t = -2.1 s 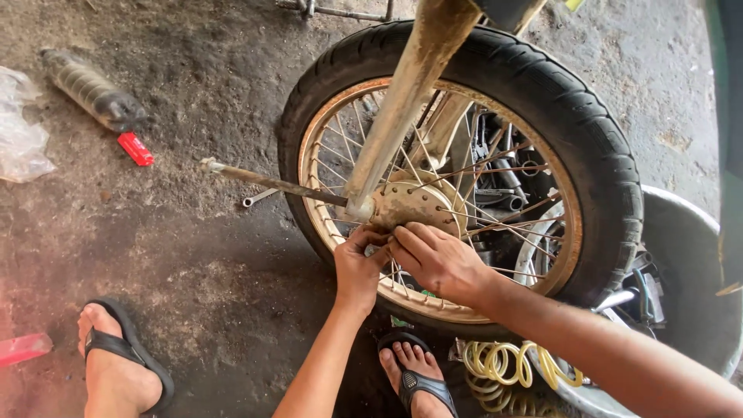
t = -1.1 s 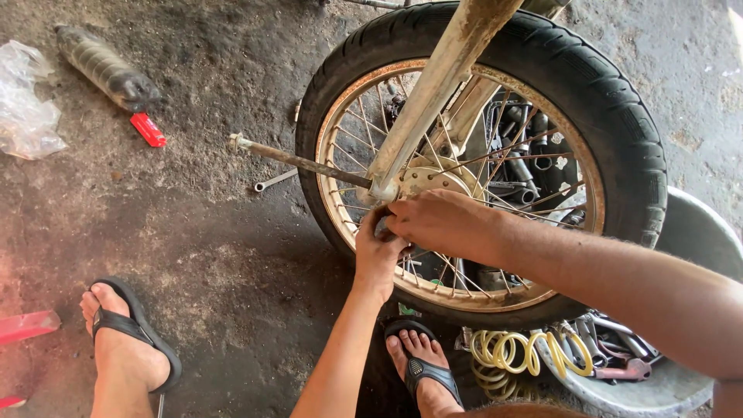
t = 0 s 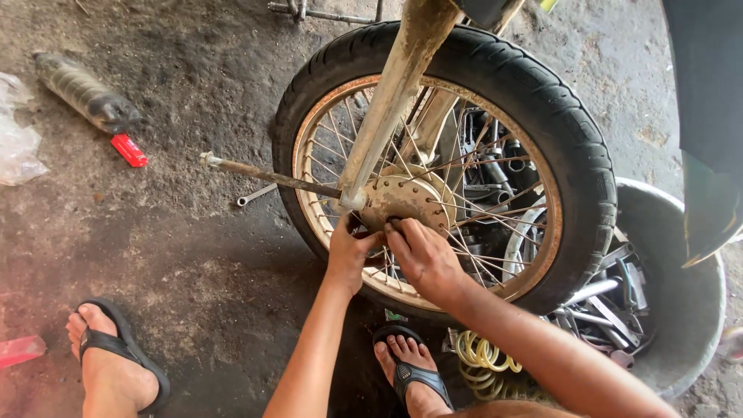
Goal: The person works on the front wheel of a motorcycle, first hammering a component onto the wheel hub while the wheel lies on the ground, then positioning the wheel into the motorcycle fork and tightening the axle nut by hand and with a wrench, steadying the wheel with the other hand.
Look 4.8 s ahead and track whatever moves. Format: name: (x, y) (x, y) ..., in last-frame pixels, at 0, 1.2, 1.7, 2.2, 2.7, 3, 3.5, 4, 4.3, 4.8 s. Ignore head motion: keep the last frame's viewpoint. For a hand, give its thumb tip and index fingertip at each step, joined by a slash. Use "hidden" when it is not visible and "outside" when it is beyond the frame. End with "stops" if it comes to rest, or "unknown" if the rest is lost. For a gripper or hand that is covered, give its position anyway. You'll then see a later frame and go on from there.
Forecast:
left hand: (384, 233)/(375, 214) (386, 231)/(369, 216) (386, 231)/(370, 215) (366, 215)/(347, 205) (415, 231)/(388, 218) (415, 227)/(395, 224) (415, 226)/(400, 231) (404, 217)/(406, 225) (399, 230)/(386, 231) (414, 223)/(399, 226)
right hand: (398, 248)/(389, 223) (398, 242)/(386, 230) (398, 244)/(389, 231) (575, 237)/(610, 220) (565, 216)/(626, 167) (564, 215)/(622, 175) (570, 216)/(627, 175) (568, 218)/(623, 192) (571, 220)/(626, 195) (573, 219)/(629, 193)

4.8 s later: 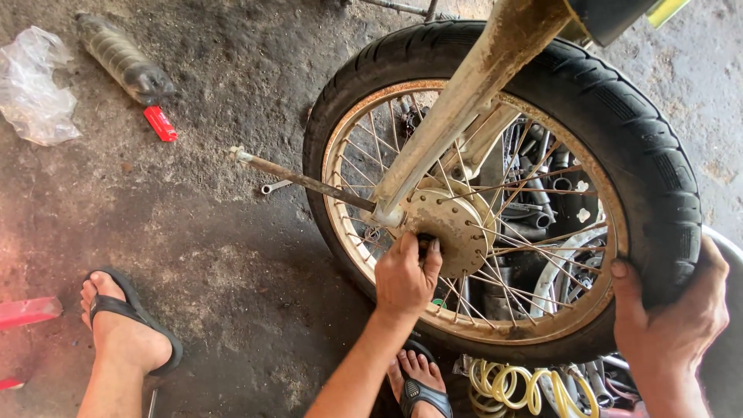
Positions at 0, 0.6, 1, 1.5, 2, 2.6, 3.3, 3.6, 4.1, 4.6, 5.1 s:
spoked motorcycle wheel: (467, 214) (462, 208) (462, 207) (465, 209) (464, 206) (469, 209) (469, 209) (469, 209) (469, 209) (478, 219) (481, 209)
small dark axle spacer: (424, 245) (425, 240) (425, 239) (425, 241) (419, 236) (421, 242) (420, 240) (419, 235) (419, 227) (425, 237) (425, 237)
left hand: (443, 241)/(425, 240) (436, 244)/(418, 247) (432, 245)/(413, 247) (400, 238)/(401, 245) (428, 251)/(408, 254) (430, 252)/(409, 245) (421, 255)/(407, 249) (418, 249)/(407, 252) (420, 244)/(407, 240) (407, 243)/(394, 226) (381, 185)/(370, 183)
right hand: (620, 265)/(691, 249) (466, 270)/(470, 248) (462, 264)/(462, 243) (459, 261)/(463, 243) (456, 253)/(462, 237) (443, 274)/(440, 241) (430, 250)/(444, 252) (429, 241)/(445, 249) (427, 240)/(438, 246) (471, 278)/(486, 260) (479, 263)/(497, 225)

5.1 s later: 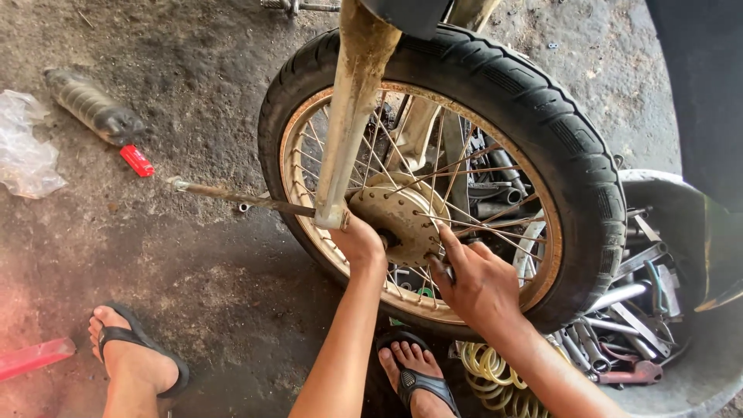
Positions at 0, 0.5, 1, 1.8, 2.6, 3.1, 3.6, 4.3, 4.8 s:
spoked motorcycle wheel: (418, 209) (417, 200) (420, 203) (420, 212) (409, 217) (419, 212) (412, 204) (449, 252) (454, 244)
long metal axle bolt: (243, 199) (243, 199) (243, 199) (243, 199) (243, 199) (243, 199) (243, 199) (243, 199) (309, 214)
left hand: (333, 198)/(330, 196) (333, 201)/(328, 199) (336, 195)/(324, 200) (394, 247)/(370, 245) (377, 261)/(362, 255) (322, 292)/(313, 291) (354, 189)/(291, 118) (391, 196)/(354, 174) (319, 231)/(300, 188)
right hand: (432, 261)/(442, 222) (428, 257)/(442, 220) (426, 256)/(439, 221) (430, 263)/(444, 230) (426, 269)/(438, 237) (579, 292)/(623, 271) (590, 253)/(556, 228) (449, 263)/(459, 203) (441, 242)/(449, 201)

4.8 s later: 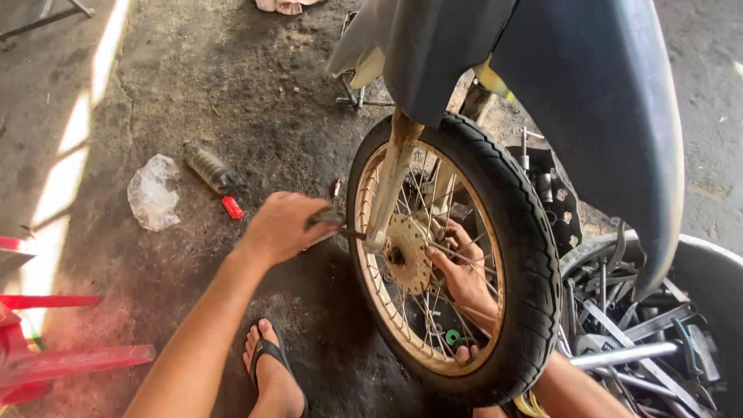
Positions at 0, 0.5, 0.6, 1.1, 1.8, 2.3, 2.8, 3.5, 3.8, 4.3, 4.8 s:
spoked motorcycle wheel: (434, 248) (419, 251) (416, 252) (419, 255) (413, 255) (415, 251) (416, 252) (423, 249) (428, 251) (422, 253) (420, 252)
long metal axle bolt: (334, 226) (324, 227) (320, 228) (321, 223) (312, 252) (331, 255) (338, 259) (336, 256) (341, 255) (323, 262) (329, 259)
left hand: (339, 231)/(330, 204) (308, 211)/(292, 210) (307, 210)/(291, 210) (312, 199)/(296, 201) (294, 260)/(279, 246) (309, 257)/(294, 249) (330, 260)/(311, 261) (331, 261)/(315, 253) (330, 257)/(313, 252) (297, 217)/(303, 200) (252, 203)/(261, 167)
right hand: (427, 250)/(434, 221) (410, 250)/(422, 219) (410, 251)/(421, 223) (416, 246)/(423, 224) (409, 250)/(414, 232) (411, 248)/(414, 235) (408, 251)/(409, 240) (437, 261)/(414, 240) (434, 255)/(426, 232) (417, 246)/(421, 220) (414, 247)/(419, 221)

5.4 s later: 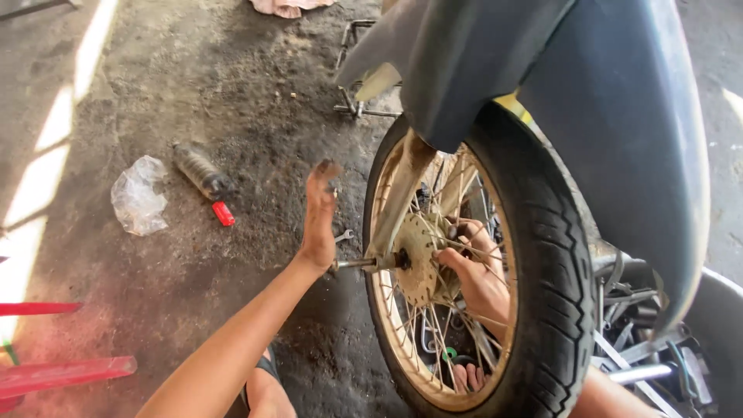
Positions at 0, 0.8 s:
left hand: (302, 188)/(307, 159) (349, 200)/(356, 164)

